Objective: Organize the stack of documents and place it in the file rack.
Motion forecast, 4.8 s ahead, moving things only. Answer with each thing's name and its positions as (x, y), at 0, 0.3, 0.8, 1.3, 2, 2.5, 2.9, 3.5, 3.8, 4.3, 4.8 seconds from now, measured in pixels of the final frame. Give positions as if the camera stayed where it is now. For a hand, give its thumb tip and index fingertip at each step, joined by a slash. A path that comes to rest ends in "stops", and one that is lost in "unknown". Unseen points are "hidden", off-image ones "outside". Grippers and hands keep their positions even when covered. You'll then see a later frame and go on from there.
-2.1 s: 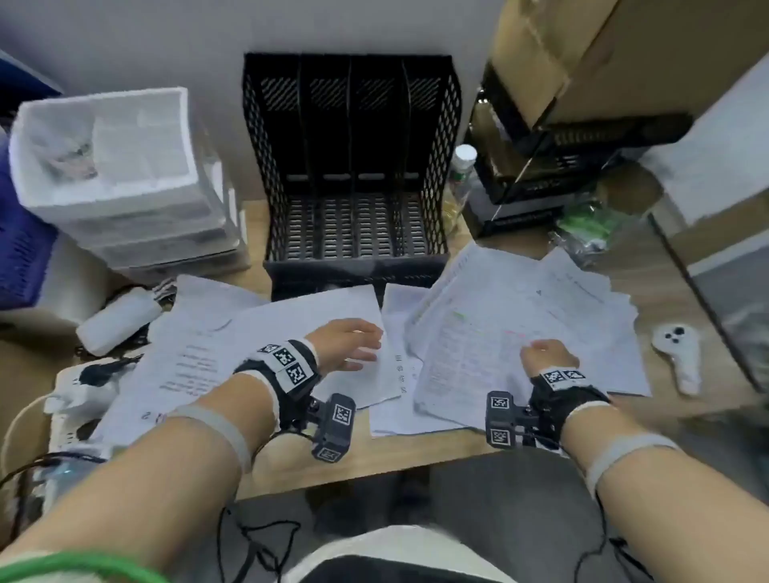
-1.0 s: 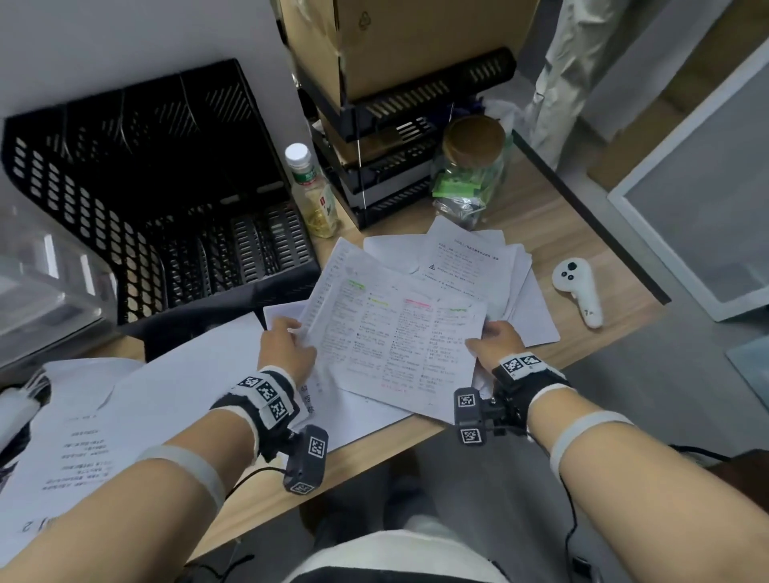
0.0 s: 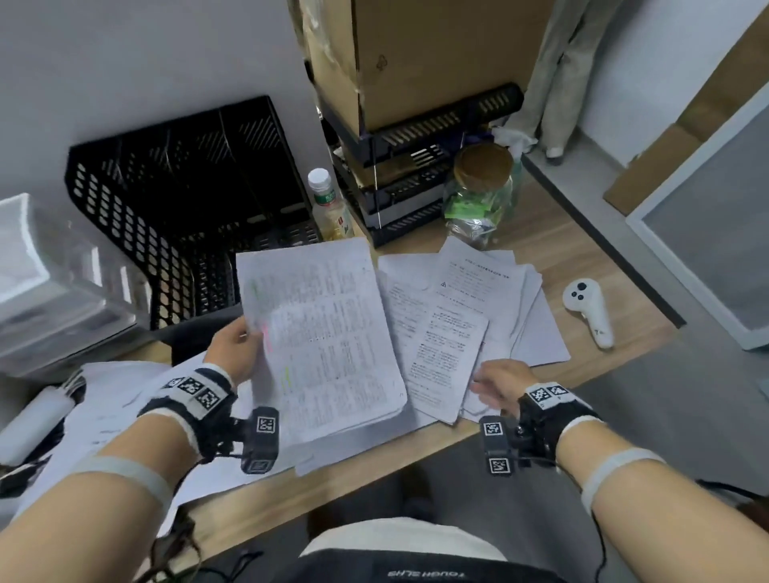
stack of highlighted printed notes: (321, 337) (306, 347) (281, 321) (293, 267) (386, 329) (361, 379) (331, 438) (354, 406) (360, 406) (357, 418) (357, 402)
printed sheets with QR codes: (481, 288) (481, 288) (481, 288) (481, 288) (481, 288) (481, 288) (481, 288) (481, 288) (472, 312) (364, 323) (449, 272)
left hand: (260, 325)/(273, 327) (241, 351)/(253, 339) (222, 305)/(230, 322) (245, 243)/(259, 241) (346, 300)/(350, 300) (302, 382)/(304, 383) (267, 429)/(271, 428) (290, 398)/(294, 398) (302, 398)/(303, 398) (298, 398)/(300, 401) (299, 395)/(303, 394)
right hand: (480, 378)/(476, 374) (456, 371)/(452, 369) (532, 278)/(519, 279) (533, 240)/(508, 250) (456, 279)/(447, 275) (449, 348)/(444, 341) (440, 356)/(443, 374) (443, 381)/(437, 389) (488, 362)/(513, 345) (433, 371)/(410, 364) (513, 349)/(556, 340)

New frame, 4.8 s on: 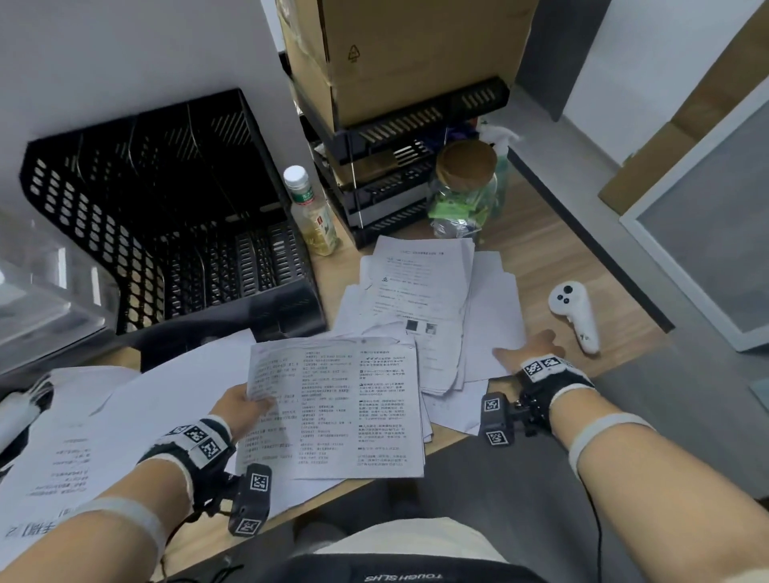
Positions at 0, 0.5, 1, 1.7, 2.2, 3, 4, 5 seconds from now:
stack of highlighted printed notes: (334, 409) (353, 376) (326, 389) (260, 294) (264, 271) (316, 351) (355, 398) (304, 332)
left hand: (272, 402)/(276, 402) (297, 383)/(302, 378) (310, 385)/(319, 377) (212, 327)/(219, 319) (221, 310)/(225, 298) (262, 365)/(273, 364) (255, 390)/(269, 388) (250, 359)/(245, 341)
right hand: (495, 354)/(540, 345) (503, 275)/(494, 256) (400, 416)/(373, 392) (501, 334)/(531, 333) (510, 260)/(510, 267) (365, 394)/(330, 370) (444, 341)/(411, 340) (377, 328)/(370, 314)

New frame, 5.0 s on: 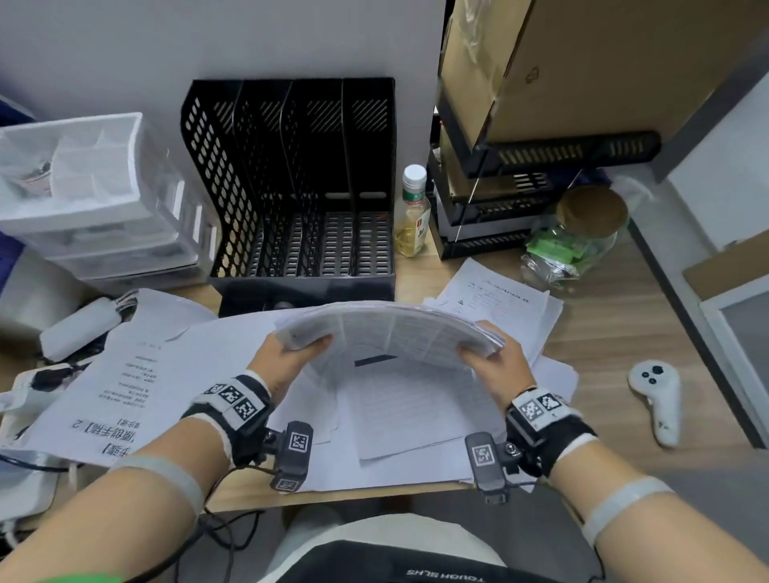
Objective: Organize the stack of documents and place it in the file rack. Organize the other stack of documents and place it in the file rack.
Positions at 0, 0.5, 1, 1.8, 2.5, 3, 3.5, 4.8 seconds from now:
stack of highlighted printed notes: (387, 331) (388, 320) (264, 263) (172, 149) (197, 124) (236, 148) (252, 145) (229, 206)
stack of printed table forms: (222, 355) (222, 355) (222, 355) (222, 355) (222, 355) (222, 355) (222, 355) (206, 381)
left hand: (330, 339)/(328, 320) (318, 327)/(321, 327) (229, 317)/(244, 322) (175, 291)/(157, 226) (200, 286)/(170, 212) (207, 285)/(209, 210) (231, 283)/(225, 211) (178, 360)/(162, 342)
right hand: (460, 350)/(457, 334) (471, 301)/(468, 311) (312, 161)/(322, 112) (139, 133)/(118, 116) (149, 129)/(152, 96) (243, 121)/(243, 115) (252, 117)/(258, 105) (305, 376)/(334, 360)

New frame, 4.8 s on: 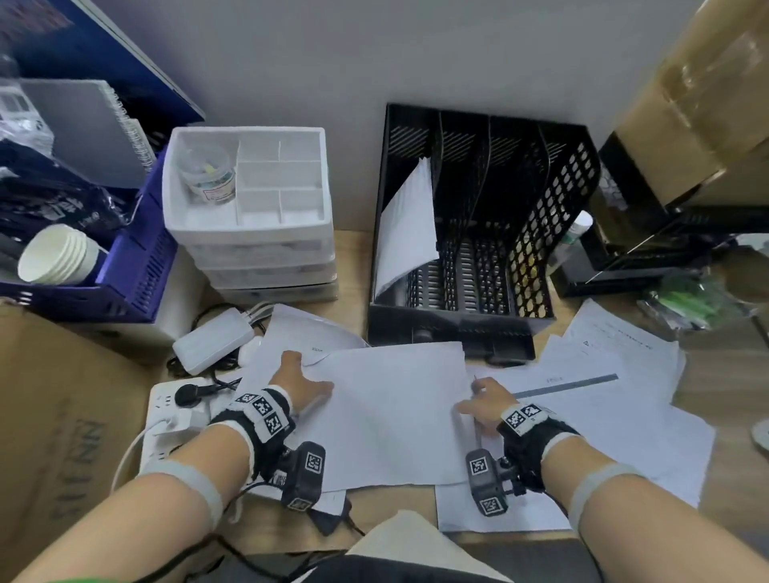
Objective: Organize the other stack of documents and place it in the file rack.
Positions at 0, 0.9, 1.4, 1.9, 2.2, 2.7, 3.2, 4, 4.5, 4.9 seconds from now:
stack of printed table forms: (384, 415) (464, 437) (462, 462) (472, 454) (475, 437) (570, 447) (577, 426) (559, 329) (561, 238) (481, 205)
left hand: (332, 385)/(302, 361) (354, 442)/(367, 420) (374, 467)/(387, 454) (382, 451)/(388, 447) (398, 456)/(405, 430) (492, 459)/(489, 458) (520, 431)/(490, 415) (499, 311)/(518, 306) (476, 273)/(483, 259) (460, 266)/(447, 220)
right hand: (458, 411)/(472, 393) (552, 444)/(532, 411) (554, 490)/(541, 474) (559, 498)/(550, 483) (557, 491)/(546, 473) (656, 472)/(644, 458) (654, 439)/(647, 411) (582, 442)/(569, 346) (551, 287)/(539, 270) (481, 248)/(472, 229)

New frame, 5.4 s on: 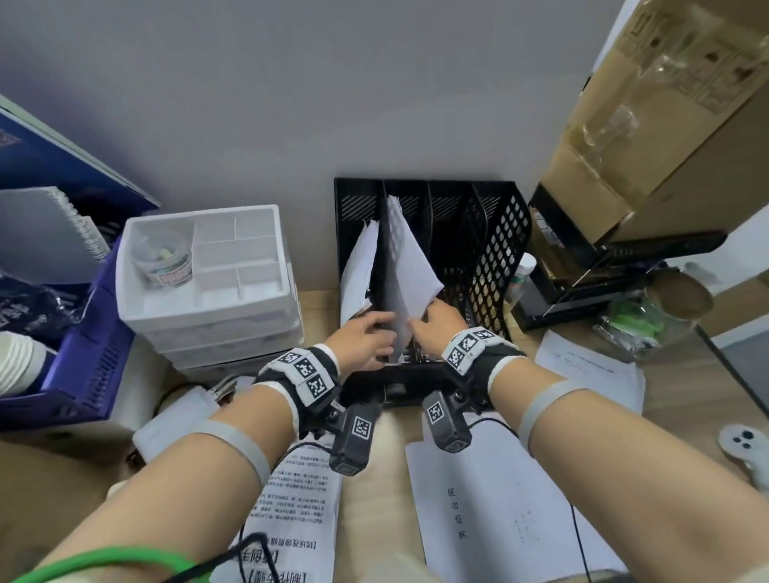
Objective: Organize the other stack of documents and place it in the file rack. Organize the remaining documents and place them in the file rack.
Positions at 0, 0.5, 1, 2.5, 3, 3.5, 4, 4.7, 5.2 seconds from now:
stack of white contract documents: (499, 505) (499, 505) (510, 516) (324, 478) (368, 500) (407, 491) (508, 528) (435, 542) (450, 536)
printed sheets with QR codes: (595, 373) (595, 373) (595, 373) (595, 373) (595, 373) (595, 373) (595, 373) (599, 426) (625, 433)
left hand: (394, 338)/(397, 319) (412, 475)/(409, 471) (437, 535)/(419, 502) (287, 506)/(271, 504) (331, 525)/(321, 517) (374, 519)/(361, 504) (488, 539)/(466, 533) (390, 545)/(369, 526) (404, 542)/(385, 527)
right hand: (408, 321)/(413, 318) (573, 501)/(590, 483) (593, 552)/(605, 530) (578, 568)/(610, 553) (606, 560)/(593, 535) outside outside (602, 496)/(627, 511) (672, 478)/(655, 468)

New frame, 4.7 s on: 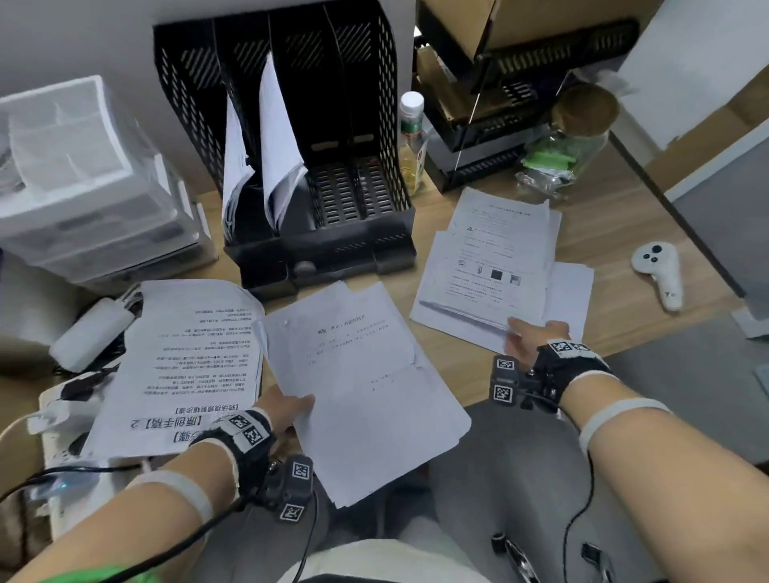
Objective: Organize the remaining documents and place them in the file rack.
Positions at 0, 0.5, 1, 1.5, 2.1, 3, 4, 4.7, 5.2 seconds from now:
stack of white contract documents: (361, 391) (374, 384) (378, 384) (396, 367) (406, 363) (344, 279) (333, 267) (362, 102) (316, 65)
printed sheets with QR codes: (493, 258) (508, 253) stops
left hand: (313, 397)/(300, 389) (325, 393)/(314, 387) (340, 388)/(330, 386) (362, 378)/(359, 368) (375, 375)/(373, 378) (300, 305)/(297, 287) (291, 255)/(305, 265) (332, 196)/(341, 179) (351, 137)/(316, 102)
right hand: (504, 324)/(532, 335) (566, 294)/(554, 290) (554, 365)/(561, 378) (533, 335)/(528, 332) (440, 440)/(434, 451) (396, 280)/(398, 269) (365, 291)/(416, 256) (385, 174)/(379, 122) (349, 138)/(341, 101)

